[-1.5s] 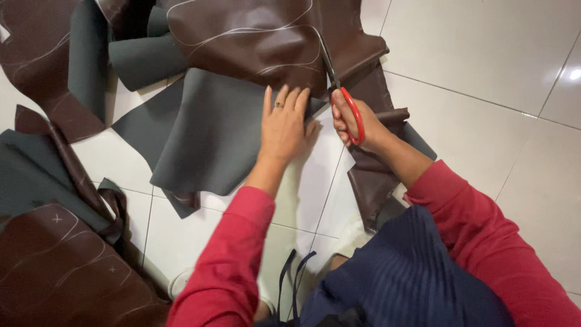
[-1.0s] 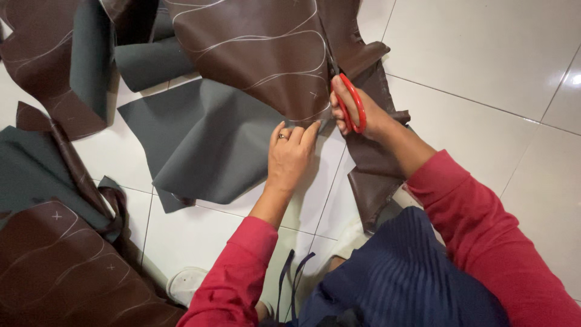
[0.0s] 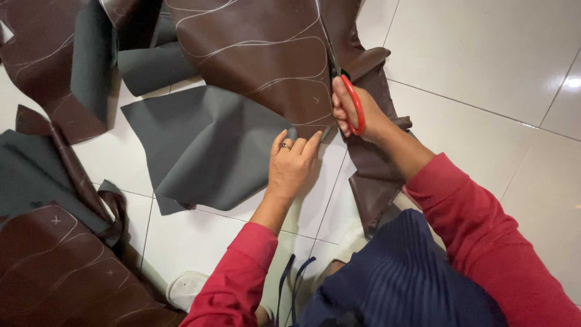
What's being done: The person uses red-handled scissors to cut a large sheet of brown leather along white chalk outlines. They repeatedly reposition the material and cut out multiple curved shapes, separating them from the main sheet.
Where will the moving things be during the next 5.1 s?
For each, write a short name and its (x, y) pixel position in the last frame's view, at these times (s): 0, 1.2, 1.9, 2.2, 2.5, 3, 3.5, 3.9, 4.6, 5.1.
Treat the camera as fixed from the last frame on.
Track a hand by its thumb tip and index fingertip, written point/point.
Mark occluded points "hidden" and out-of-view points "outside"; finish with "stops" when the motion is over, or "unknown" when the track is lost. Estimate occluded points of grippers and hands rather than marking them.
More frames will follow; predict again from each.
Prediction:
red-handled scissors: (342, 82) (344, 61) (344, 54) (344, 52) (343, 38) (342, 42) (345, 47) (347, 51) (341, 35) (341, 34)
large chalk-marked brown leather sheet: (261, 55) (269, 63) (273, 58) (273, 56) (275, 55) (274, 58) (278, 63) (276, 66) (271, 64) (270, 62)
left hand: (315, 147)/(320, 131) (322, 155)/(327, 140) (330, 164)/(335, 147) (330, 165)/(336, 149) (333, 169)/(339, 153) (331, 172)/(339, 156) (334, 174)/(340, 159) (330, 176)/(336, 161) (328, 188)/(339, 172) (326, 187)/(339, 172)
right hand: (337, 77)/(338, 105) (333, 54)/(336, 85) (335, 46)/(336, 80) (334, 44)/(332, 75) (332, 27)/(324, 61) (329, 30)/(325, 70) (334, 35)/(337, 74) (335, 41)/(341, 74) (328, 23)/(333, 61) (325, 20)/(333, 60)

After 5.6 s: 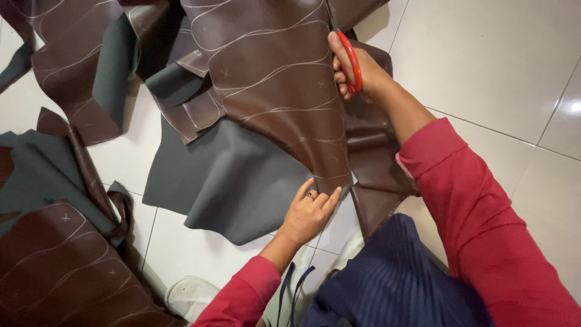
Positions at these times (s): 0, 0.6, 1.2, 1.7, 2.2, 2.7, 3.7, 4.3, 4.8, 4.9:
red-handled scissors: (342, 42) (345, 65) (454, 168) (444, 96) (308, 88) (140, 50) outside outside outside (134, 90)
large chalk-marked brown leather sheet: (279, 77) (274, 80) (254, 86) (228, 91) (205, 86) (167, 103) (98, 88) (24, 87) (49, 80) (56, 102)
long brown leather offcut strip: (374, 148) (374, 148) (422, 127) (379, 52) (112, 66) stops
left hand: (329, 203)/(340, 187) (320, 198)/(326, 180) (273, 177)/(255, 146) (262, 172)/(248, 138) (255, 190)/(262, 156) (86, 272)/(112, 236) outside outside unknown
right hand: (328, 29)/(335, 67) (334, 65)/(344, 91) (445, 181)/(467, 167) (436, 116)/(458, 98) (302, 109)/(322, 92) (156, 55)/(133, 19) outside outside (107, 11)/outside (133, 91)/(121, 75)

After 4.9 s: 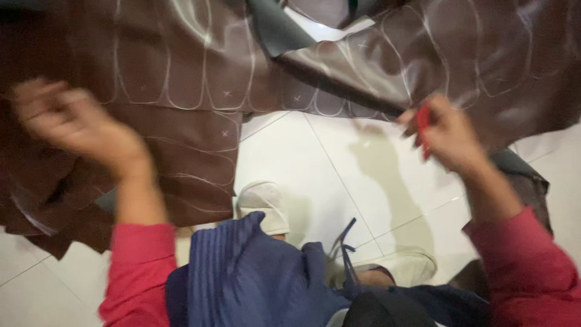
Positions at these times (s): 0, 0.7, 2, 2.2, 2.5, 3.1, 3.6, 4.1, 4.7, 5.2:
red-handled scissors: (423, 125) (453, 57) (368, 158) (317, 221) (305, 180) (303, 188) (300, 192) (309, 174) (307, 174) (311, 162)
large chalk-marked brown leather sheet: (345, 68) (298, 67) (319, 94) (319, 94) (321, 91) (323, 97) (325, 101) (324, 101) (323, 101) (323, 96)
left hand: (83, 99)/(50, 94) (242, 118)/(227, 83) (298, 150)/(296, 136) (296, 163)/(295, 159) (293, 157)/(295, 155) (305, 152)/(306, 141) (304, 151)/(304, 139) (302, 154)/(301, 139) stops
right hand: (423, 126)/(424, 108) (429, 53)/(457, 47) (363, 146)/(370, 147) (310, 225)/(311, 232) (300, 181)/(294, 196) (304, 186)/(291, 203) (297, 188)/(285, 206) (310, 170)/(294, 189) (305, 171)/(292, 193) (313, 158)/(298, 181)

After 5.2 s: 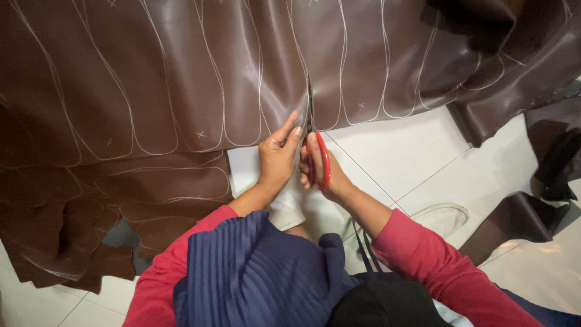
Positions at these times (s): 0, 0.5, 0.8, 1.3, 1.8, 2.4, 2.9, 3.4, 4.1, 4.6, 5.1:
red-handled scissors: (314, 138) (314, 132) (317, 130) (312, 92) (313, 84) (306, 60) (307, 63) (295, 32) outside (290, 12) (336, 152)
large chalk-marked brown leather sheet: (309, 62) (306, 58) (305, 55) (300, 38) (296, 28) (303, 24) (311, 22) outside outside outside (354, 129)
left hand: (299, 130)/(295, 113) (294, 129)/(290, 111) (290, 126)/(285, 108) (284, 117)/(280, 97) (276, 111)/(272, 91) (270, 111)/(269, 93) (269, 111)/(269, 94) (260, 99)/(260, 80) (239, 69)/(240, 49) (258, 99)/(258, 80) (319, 181)/(319, 169)
right hand: (315, 134)/(305, 161) (316, 130)/(309, 155) (319, 128)/(314, 156) (314, 91)/(310, 123) (314, 80)/(315, 115) (309, 54)/(307, 95) (307, 57)/(307, 96) (294, 29)/(294, 74) outside/(272, 18) (289, 7)/(288, 58) (331, 146)/(328, 162)

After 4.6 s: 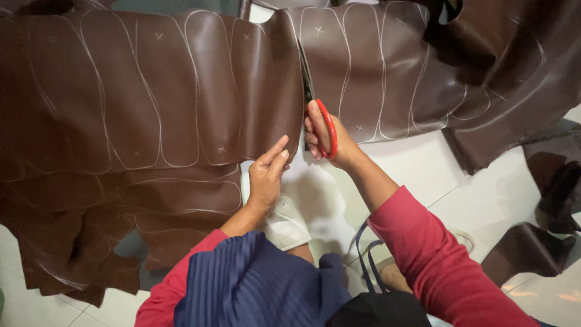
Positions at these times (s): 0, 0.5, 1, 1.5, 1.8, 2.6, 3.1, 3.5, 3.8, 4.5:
red-handled scissors: (315, 102) (344, 192) (342, 187) (334, 208) (354, 214) (477, 195) (473, 209) (470, 219) (468, 225) (453, 288)
large chalk-marked brown leather sheet: (336, 77) (360, 170) (393, 176) (393, 176) (393, 176) (393, 176) (402, 173) (398, 171) (396, 172) (409, 196)
gray-backed brown leather panel: hidden hidden (243, 187) (232, 203) stops
left hand: (287, 155)/(287, 140) (329, 215)/(329, 205) (322, 216)/(322, 206) (268, 233)/(242, 237) (333, 207)/(336, 192) (344, 202)/(339, 198) (410, 197)/(416, 174) (401, 183)/(405, 160) (403, 192)/(409, 171) (417, 252)/(432, 238)
right hand: (315, 100)/(312, 130) (340, 187)/(337, 200) (337, 183)/(336, 197) (329, 210)/(330, 216) (344, 212)/(351, 216) (459, 190)/(474, 195) unknown

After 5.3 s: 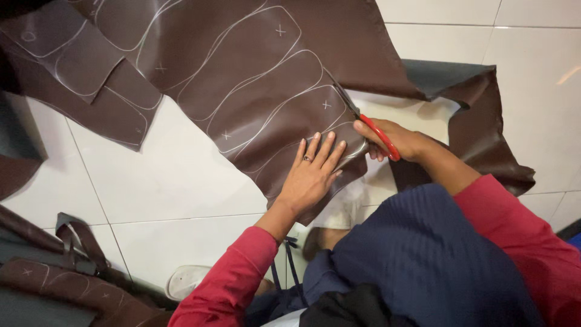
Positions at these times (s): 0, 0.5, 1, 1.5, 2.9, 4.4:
red-handled scissors: (361, 118) (358, 115) (357, 119) (357, 116) (338, 79) (336, 54)
large chalk-marked brown leather sheet: (268, 82) (268, 82) (267, 84) (265, 82) (255, 77) (259, 74)
left hand: (340, 174)/(342, 143) (341, 176)/(346, 145) (339, 177)/(344, 146) (339, 177)/(342, 144) (341, 183)/(346, 151) (347, 188)/(355, 156)
right hand: (357, 122)/(363, 143) (351, 118)/(351, 138) (350, 121)/(352, 141) (352, 117)/(352, 139) (334, 81)/(344, 107) (324, 53)/(339, 85)

